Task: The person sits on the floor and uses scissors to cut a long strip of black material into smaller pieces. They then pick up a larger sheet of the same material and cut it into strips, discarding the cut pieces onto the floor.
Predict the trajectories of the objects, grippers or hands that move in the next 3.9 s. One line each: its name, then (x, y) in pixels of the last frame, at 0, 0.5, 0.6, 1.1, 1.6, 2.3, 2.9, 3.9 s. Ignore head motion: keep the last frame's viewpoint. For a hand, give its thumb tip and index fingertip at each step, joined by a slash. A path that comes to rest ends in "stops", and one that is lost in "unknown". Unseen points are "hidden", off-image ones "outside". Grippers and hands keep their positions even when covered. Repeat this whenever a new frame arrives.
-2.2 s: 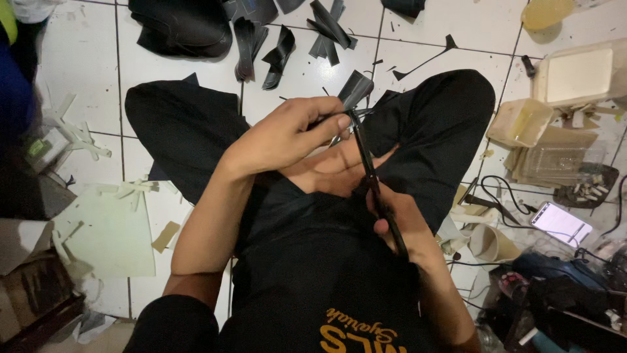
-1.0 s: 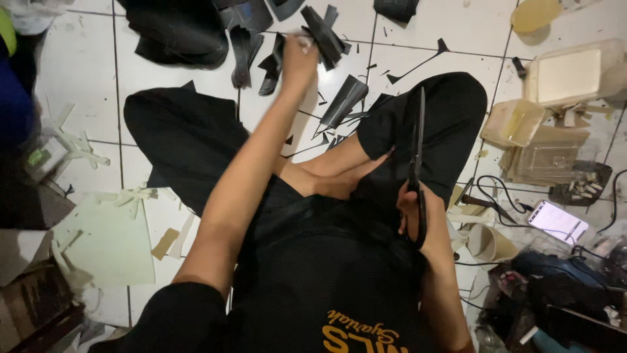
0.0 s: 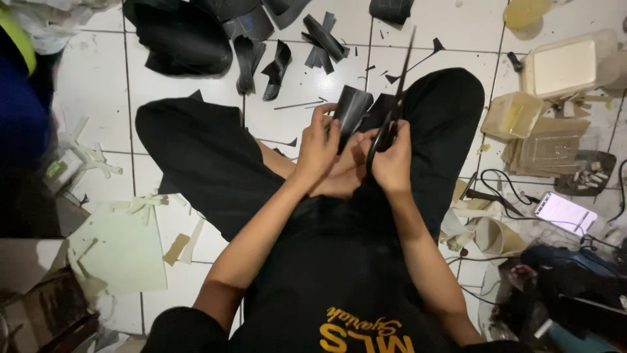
large black scissors: (396, 106) (416, 120) (420, 119) (401, 121) (376, 123) (366, 178) (357, 169) (361, 173)
black sheet with marked lines: (351, 114) (367, 136) (369, 138) (346, 155) (322, 139) (327, 27) (315, 26) (321, 35)
left hand: (333, 124)/(334, 107) (302, 136)/(298, 107) (325, 143)/(325, 123) (342, 196)/(347, 164) (325, 178)/(322, 146) (338, 105)/(334, 51) (328, 105)/(326, 62) (333, 95)/(332, 47)
right hand: (360, 134)/(382, 132) (372, 141)/(395, 140) (376, 143)/(398, 142) (363, 154)/(379, 142) (344, 160)/(358, 149) (363, 220)/(353, 203) (353, 208)/(349, 199) (357, 216)/(359, 213)

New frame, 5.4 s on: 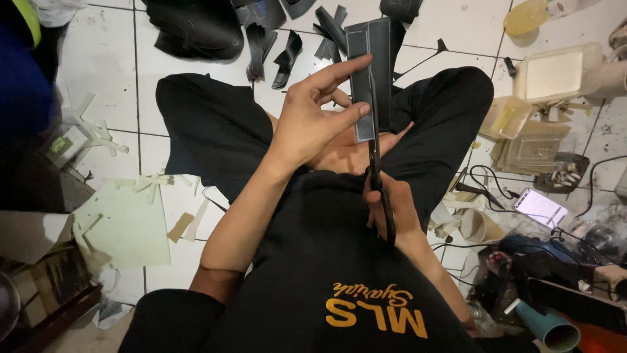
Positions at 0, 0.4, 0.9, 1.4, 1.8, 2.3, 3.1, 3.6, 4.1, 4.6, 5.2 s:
large black scissors: (376, 165) (379, 165) (375, 164) (379, 162) (374, 156) (371, 168) (413, 124) (442, 100) (367, 157) (363, 162) (365, 164)
black sheet with marked lines: (370, 78) (376, 98) (374, 99) (378, 111) (355, 100) stops
narrow black strip: hidden hidden hidden hidden (335, 92) (309, 137) (290, 85) (359, 93) (332, 49) (338, 55) (344, 64)
left hand: (368, 107)/(366, 62) (366, 109)/(365, 62) (366, 109)/(358, 52) (369, 124)/(364, 66) (346, 86)/(343, 58) (343, 118)/(345, 114) (329, 90)/(335, 95) (359, 139)/(343, 108) (340, 93)/(349, 48) (348, 104)/(355, 59) (351, 104)/(353, 50)
right hand: (371, 198)/(368, 199) (379, 196)/(366, 196) (366, 194)/(365, 198) (359, 173)/(361, 186) (361, 176)/(367, 192) (372, 209)/(374, 198) (384, 146)/(381, 155) (370, 135)/(390, 127) (367, 197)/(348, 174) (368, 201)/(357, 195) (358, 199)/(360, 199)

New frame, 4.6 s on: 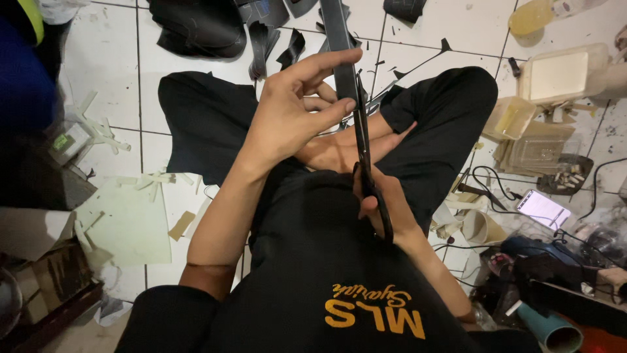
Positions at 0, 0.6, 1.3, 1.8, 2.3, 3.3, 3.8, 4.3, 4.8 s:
large black scissors: (364, 162) (367, 165) (368, 162) (368, 162) (371, 161) (373, 163) (374, 164) (368, 173) (397, 170)
narrow black strip: (341, 54) (346, 64) (355, 82) (354, 88) (359, 105) (361, 116) (329, 111) (299, 147) (324, 146)
left hand: (350, 104)/(357, 59) (353, 104)/(356, 49) (358, 103)/(357, 46) (357, 108)/(357, 54) (361, 110)/(355, 57) (363, 118)/(358, 65) (340, 114)/(342, 103) (336, 127)/(341, 128) (334, 122)/(341, 122)
right hand: (370, 202)/(358, 195) (359, 200)/(362, 199) (361, 189)/(360, 202) (358, 196)/(364, 196) (364, 199)/(354, 192) (358, 181)/(352, 186) (383, 208)/(366, 193) (368, 210)/(378, 205) (386, 173)/(392, 185)

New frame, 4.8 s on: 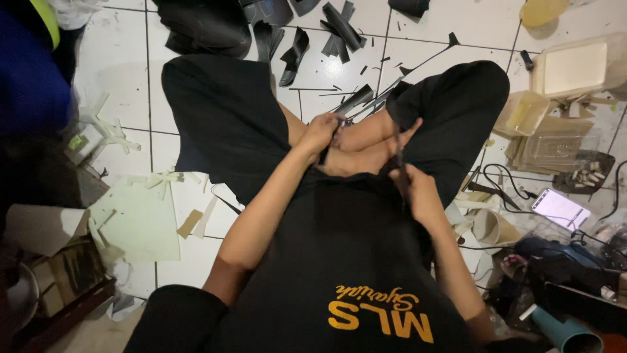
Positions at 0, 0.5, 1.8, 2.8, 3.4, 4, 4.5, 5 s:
large black scissors: (402, 169) (427, 143) (411, 122) (384, 159) (376, 156) (377, 156) (378, 161) (379, 162)
black sheet with marked lines: (357, 99) (357, 99) (373, 130) (351, 51) (359, 60) (363, 60) (365, 64) (366, 66)
narrow black strip: (328, 145) (357, 38) stops
left hand: (338, 121)/(346, 121) (351, 99)/(342, 84) (372, 131)/(341, 91) (361, 73)/(360, 41) (363, 94)/(371, 59) (367, 92)/(376, 55) (368, 94)/(377, 58) (372, 99)/(379, 60)
right hand: (390, 172)/(397, 184) (443, 147)/(408, 169) (371, 156)/(394, 152) (377, 179)/(377, 181) (377, 185)/(367, 184) (379, 187)/(366, 187) (379, 191)/(369, 191) (371, 189)/(371, 195)

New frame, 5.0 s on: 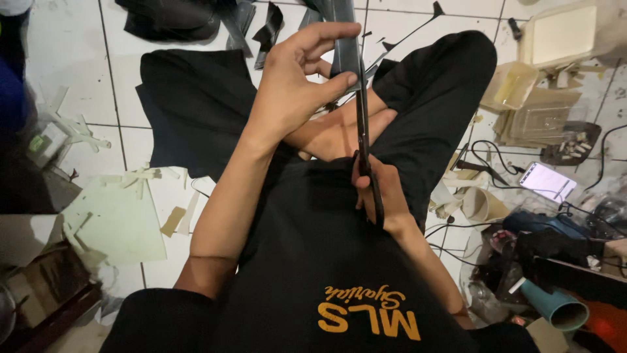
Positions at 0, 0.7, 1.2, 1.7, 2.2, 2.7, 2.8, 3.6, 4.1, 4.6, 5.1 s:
large black scissors: (363, 147) (364, 147) (363, 145) (365, 143) (367, 142) (369, 141) (373, 142) (374, 145) (385, 158) (382, 172) (404, 177)
black sheet with marked lines: (344, 39) (348, 47) (345, 49) (348, 56) (352, 75) (357, 81) (360, 90) (364, 98) (337, 78) (339, 130) (356, 143)
left hand: (351, 77)/(356, 31) (352, 81)/(359, 36) (351, 69)/(353, 13) (354, 78)/(354, 21) (355, 82)/(355, 24) (357, 87)/(359, 21) (363, 93)/(365, 29) (366, 102)/(367, 41) (335, 78)/(345, 86) (363, 135)/(366, 145) (377, 126)/(378, 121)
right hand: (356, 177)/(357, 182) (365, 183)/(357, 182) (364, 184)/(356, 184) (351, 167)/(358, 180) (369, 178)/(357, 178) (371, 179)/(353, 176) (372, 172)/(357, 172) (360, 164)/(355, 172) (389, 200)/(372, 186) (383, 216)/(378, 198) (397, 204)/(404, 214)

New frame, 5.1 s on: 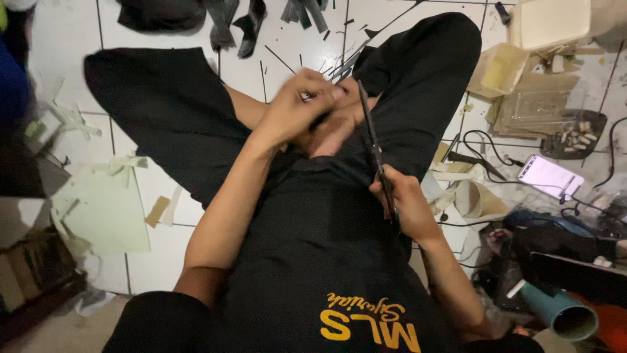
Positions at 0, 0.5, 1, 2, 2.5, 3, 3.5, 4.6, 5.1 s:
large black scissors: (377, 157) (406, 137) (420, 108) (319, 139) (320, 140) (321, 143) (317, 146) (329, 146) (322, 144)
black sheet with marked lines: (321, 116) (333, 88) (370, 111) (275, 37) (277, 36) (276, 43) (281, 55) (289, 77) (297, 94)
left hand: (341, 96)/(344, 92) (357, 102)/(349, 109) (366, 116)/(361, 136) (290, 81)/(286, 39) (293, 82)/(289, 40) (290, 85)/(286, 41) (294, 90)/(283, 37) (297, 90)/(278, 24) (300, 97)/(290, 42)
right hand: (369, 185)/(377, 196) (400, 162)/(391, 174) (373, 147)/(384, 136) (307, 164)/(326, 171) (312, 175)/(324, 173) (310, 175)/(328, 182) (310, 180)/(318, 181) (312, 168)/(330, 184) (310, 171)/(318, 177)

